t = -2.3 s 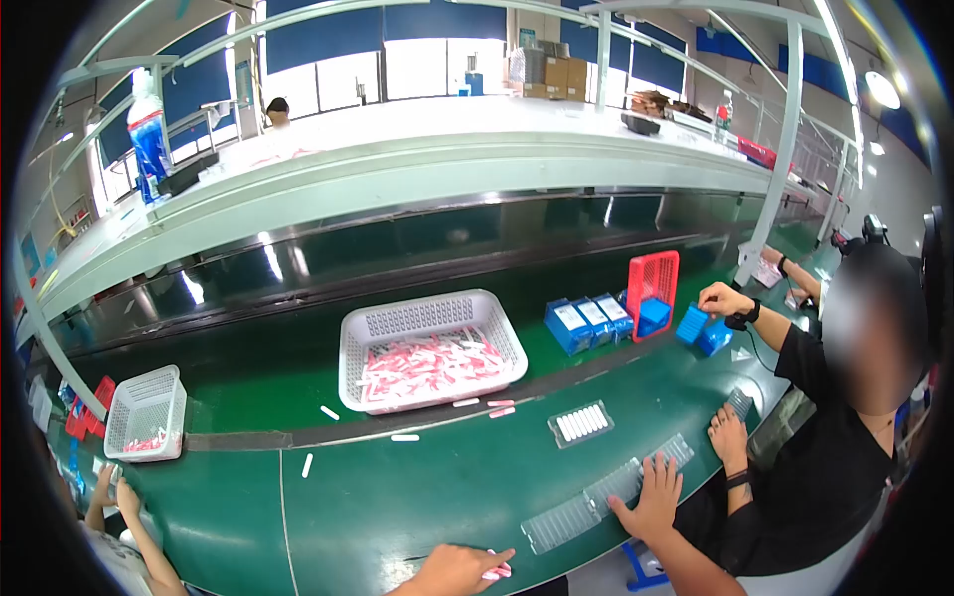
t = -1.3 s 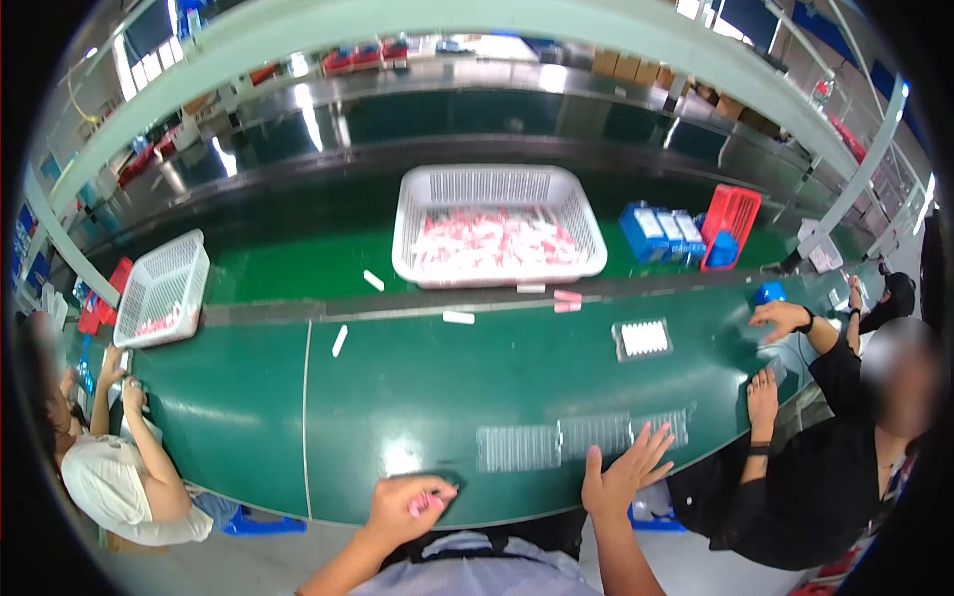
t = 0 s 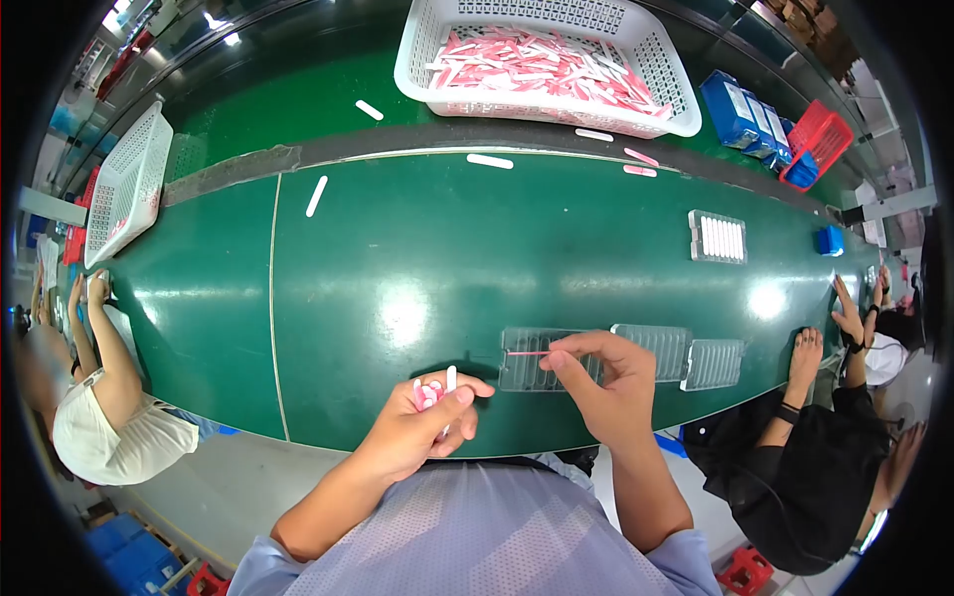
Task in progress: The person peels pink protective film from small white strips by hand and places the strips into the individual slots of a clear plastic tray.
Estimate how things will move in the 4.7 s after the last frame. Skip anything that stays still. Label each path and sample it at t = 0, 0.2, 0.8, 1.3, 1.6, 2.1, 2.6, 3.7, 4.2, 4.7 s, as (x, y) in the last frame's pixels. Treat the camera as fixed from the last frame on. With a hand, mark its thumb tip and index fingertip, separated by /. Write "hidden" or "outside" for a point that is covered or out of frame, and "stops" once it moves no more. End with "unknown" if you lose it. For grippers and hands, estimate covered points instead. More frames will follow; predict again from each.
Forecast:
bunch of pink and white strips: (432, 395) (437, 397) (455, 416) (453, 417) (455, 424) (443, 405) stops
small white strip with pink film: hidden hidden (493, 398) (495, 406) (498, 422) (521, 397) (544, 365) (535, 369) stops
small white strip with pink film: hidden hidden hidden hidden hidden hidden hidden (533, 394) (543, 363) (544, 269)
left hand: (464, 388)/(486, 393) (469, 399)/(492, 387) (479, 423)/(513, 400) (481, 430)/(508, 413) (485, 438)/(508, 426) (467, 413)/(491, 385) (470, 419)/(490, 391) (461, 415)/(489, 401) (461, 413)/(486, 391) (463, 417)/(492, 399)
right hand: (552, 357)/(554, 347) (553, 361)/(559, 354) (535, 366)/(534, 315) (518, 385)/(526, 350) (512, 412)/(513, 405) (537, 402)/(534, 389) (543, 368)/(548, 347) (563, 401)/(560, 391) (542, 410)/(544, 391) (536, 393)/(542, 362)

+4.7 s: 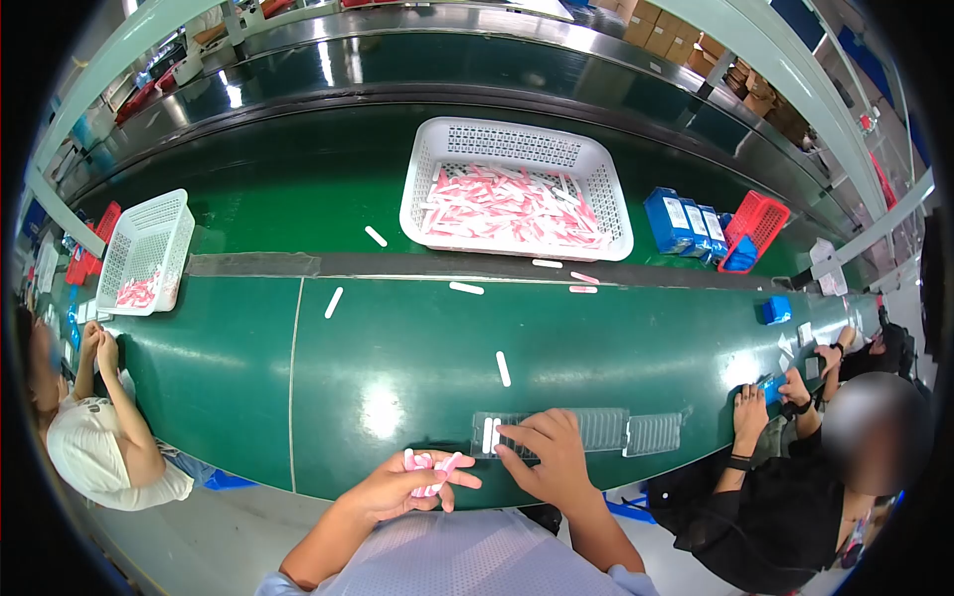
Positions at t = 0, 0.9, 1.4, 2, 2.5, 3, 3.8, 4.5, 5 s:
small white strip with pink film: hidden hidden (471, 471) (538, 442) (521, 446) (510, 438) stops
left hand: (445, 470)/(466, 461) (438, 474)/(461, 458) (457, 489)/(476, 475) (456, 484)/(475, 479) (453, 484)/(473, 480) stops
right hand: (497, 453)/(501, 431) (506, 434)/(502, 404) (469, 483)/(474, 470) (554, 445)/(553, 433) (524, 457)/(526, 451) (507, 478)/(513, 457) (560, 433)/(553, 438) (530, 427)/(532, 423) (553, 423)/(552, 434)

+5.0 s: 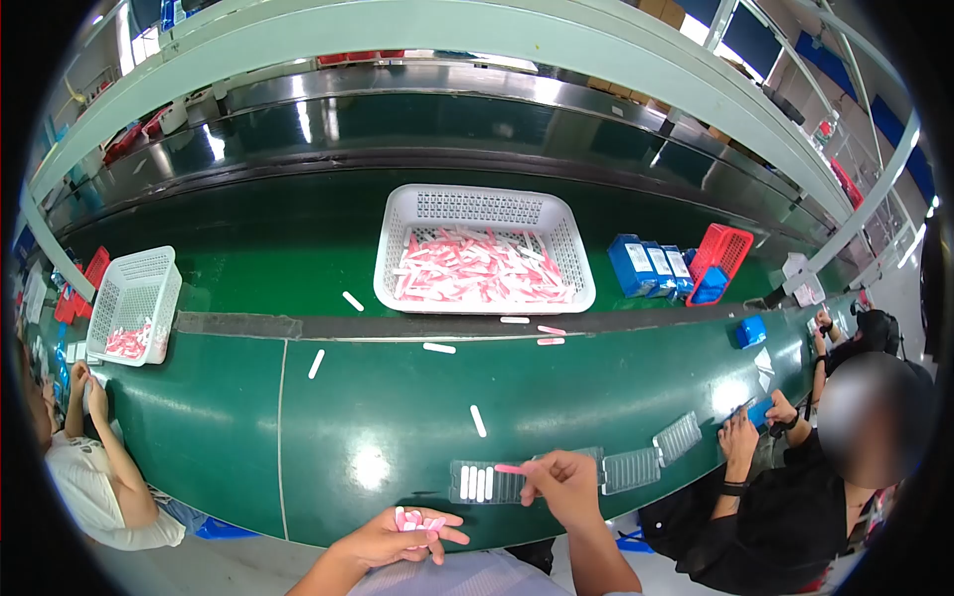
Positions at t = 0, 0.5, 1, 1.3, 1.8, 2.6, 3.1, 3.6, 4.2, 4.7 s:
bunch of pink and white strips: (417, 523) (420, 524) (423, 520) (435, 524) (410, 516) (408, 529) (405, 531) (420, 535) (405, 532) (439, 540)
small white strip with pink film: (511, 469) (502, 477) (497, 483) stops
small white strip with pink film: hidden hidden hidden hidden (538, 464) (537, 470) (507, 482) stops
small white strip with pink film: hidden hidden hidden hidden hidden hidden hidden (499, 499) (516, 482) (516, 482)
left hand: (434, 533)/(454, 523) (436, 533)/(456, 523) (441, 529)/(460, 520) (455, 533)/(472, 526) (433, 523)/(449, 518) (426, 531)/(442, 521) (423, 538)/(439, 522) (439, 546)/(456, 535) (422, 545)/(441, 526) (458, 552)/(476, 546)
right hand: (527, 466)/(527, 476) (500, 493)/(508, 483) (481, 520)/(483, 497) (490, 500)/(491, 495) (560, 464)/(553, 465) (552, 475)/(551, 472) (503, 516)/(510, 496) (512, 501)/(510, 505) (513, 508)/(523, 489) (527, 505)/(527, 500)

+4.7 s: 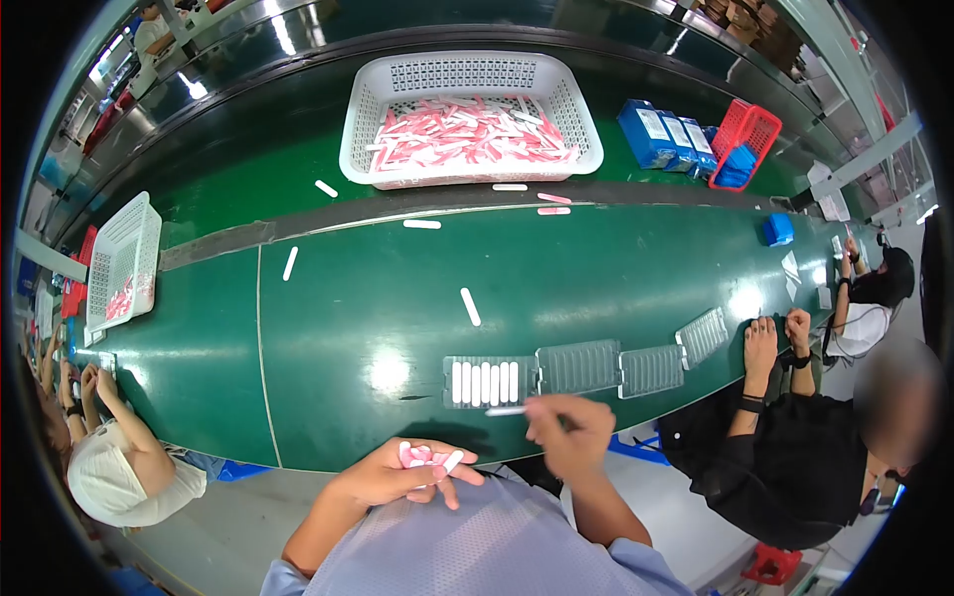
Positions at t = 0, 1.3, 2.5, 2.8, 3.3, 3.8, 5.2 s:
bunch of pink and white strips: (426, 457) (422, 439) (463, 379) (511, 291) (604, 284) (430, 388) (359, 471)
clear slotted plastic tray: (490, 381) (490, 381) (499, 370) (524, 288) (590, 244) (599, 247) hidden
clear slotted plastic tray: (578, 367) (578, 367) (578, 367) (589, 348) (585, 349) (484, 372) (459, 382)
clear slotted plastic tray: (651, 370) (651, 370) (653, 369) (657, 368) (655, 370) (579, 370) (556, 388)
small white strip with pink film: (507, 411) (524, 385) hidden hidden hidden hidden hidden
left hand: (447, 472)/(469, 463) (453, 444)/(453, 442) (480, 405)/(479, 348) (516, 320)/(516, 270) (607, 313)/(614, 260) (471, 392)/(449, 357) (381, 484)/(402, 480)
right hand: (526, 413)/(526, 406) (538, 369)/(541, 339) (605, 396)/(637, 357) (592, 399)/(616, 360) (587, 406)/(612, 364) (498, 436)/(518, 375) (388, 488)/(387, 476)

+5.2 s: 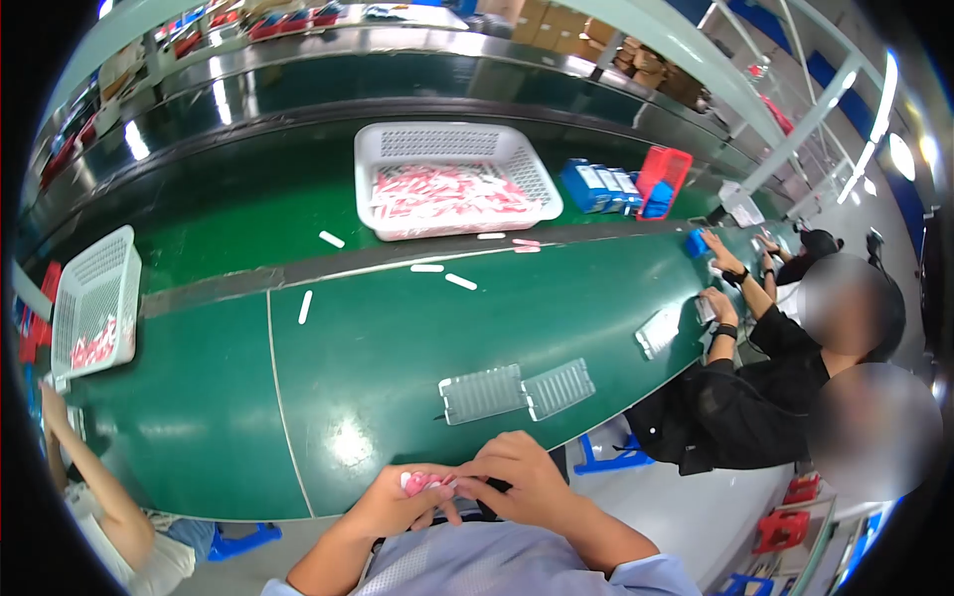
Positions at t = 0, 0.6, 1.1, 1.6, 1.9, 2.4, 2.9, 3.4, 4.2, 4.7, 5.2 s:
bunch of pink and white strips: (423, 483) (408, 472) (447, 460) (423, 451) (420, 450) (437, 453) (458, 441) (417, 421) (437, 438) (439, 442) (430, 439)
small white strip with pink film: hidden (491, 438) (504, 405) (459, 389) (456, 390) (455, 370) (460, 385) stops
small white strip with pink film: hidden hidden hidden (442, 432) (439, 434) (461, 437) (483, 377) (470, 388) stops
left hand: (450, 488)/(466, 480) (427, 480)/(441, 455) (472, 461)/(475, 441) (448, 447)/(457, 437) (443, 446)/(454, 437) (464, 452)/(475, 444) (454, 437)/(461, 405) (440, 424)/(448, 400) (463, 439)/(449, 398) (469, 452)/(459, 407) (456, 437)/(464, 434)
right hand: (466, 482)/(463, 469) (510, 441)/(507, 429) (520, 405)/(516, 396) (460, 398)/(454, 381) (461, 391)/(446, 357) (465, 420)/(462, 415) (489, 368)/(487, 373) (475, 391)/(461, 370) (462, 435)/(454, 428) (473, 441)/(464, 435) (476, 429)/(463, 417)

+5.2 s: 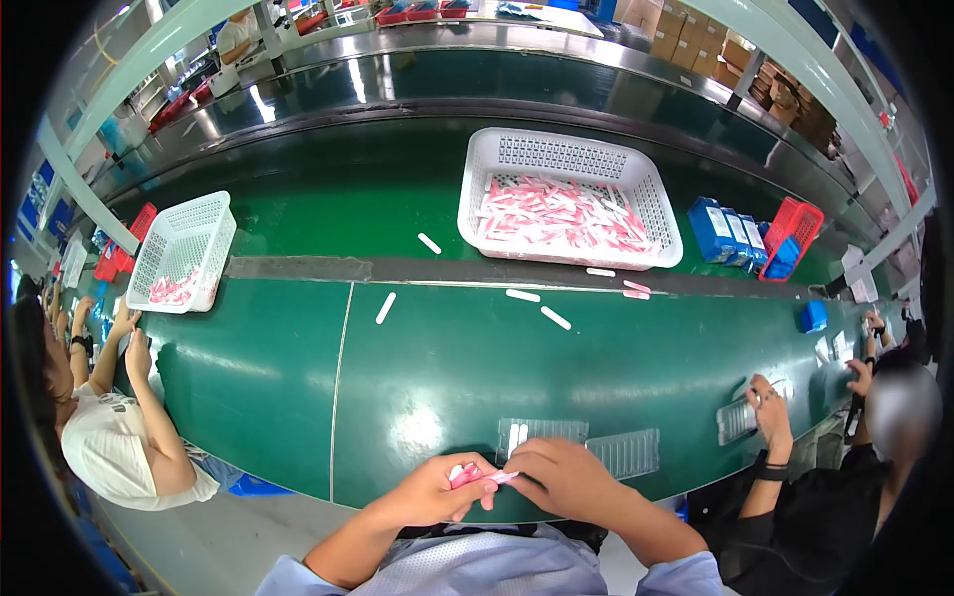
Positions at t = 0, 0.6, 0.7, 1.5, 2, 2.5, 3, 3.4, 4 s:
small white strip with pink film: (501, 477) (503, 465) (505, 465) (549, 438) (532, 440) stops
left hand: (490, 484)/(500, 483) (495, 481)/(507, 471) (490, 475)/(505, 469) (493, 480)/(508, 473) (482, 471)/(496, 460) (483, 475)/(498, 465) (493, 475)/(509, 465) (486, 469)/(501, 459) (506, 492)/(521, 484)
right hand: (514, 482)/(506, 467) (510, 473)/(501, 446) (515, 470)/(506, 447) (548, 446)/(551, 444) (539, 469)/(541, 444) (568, 445)/(565, 444) (531, 454)/(533, 422) (565, 445)/(572, 432) (570, 442)/(571, 438)

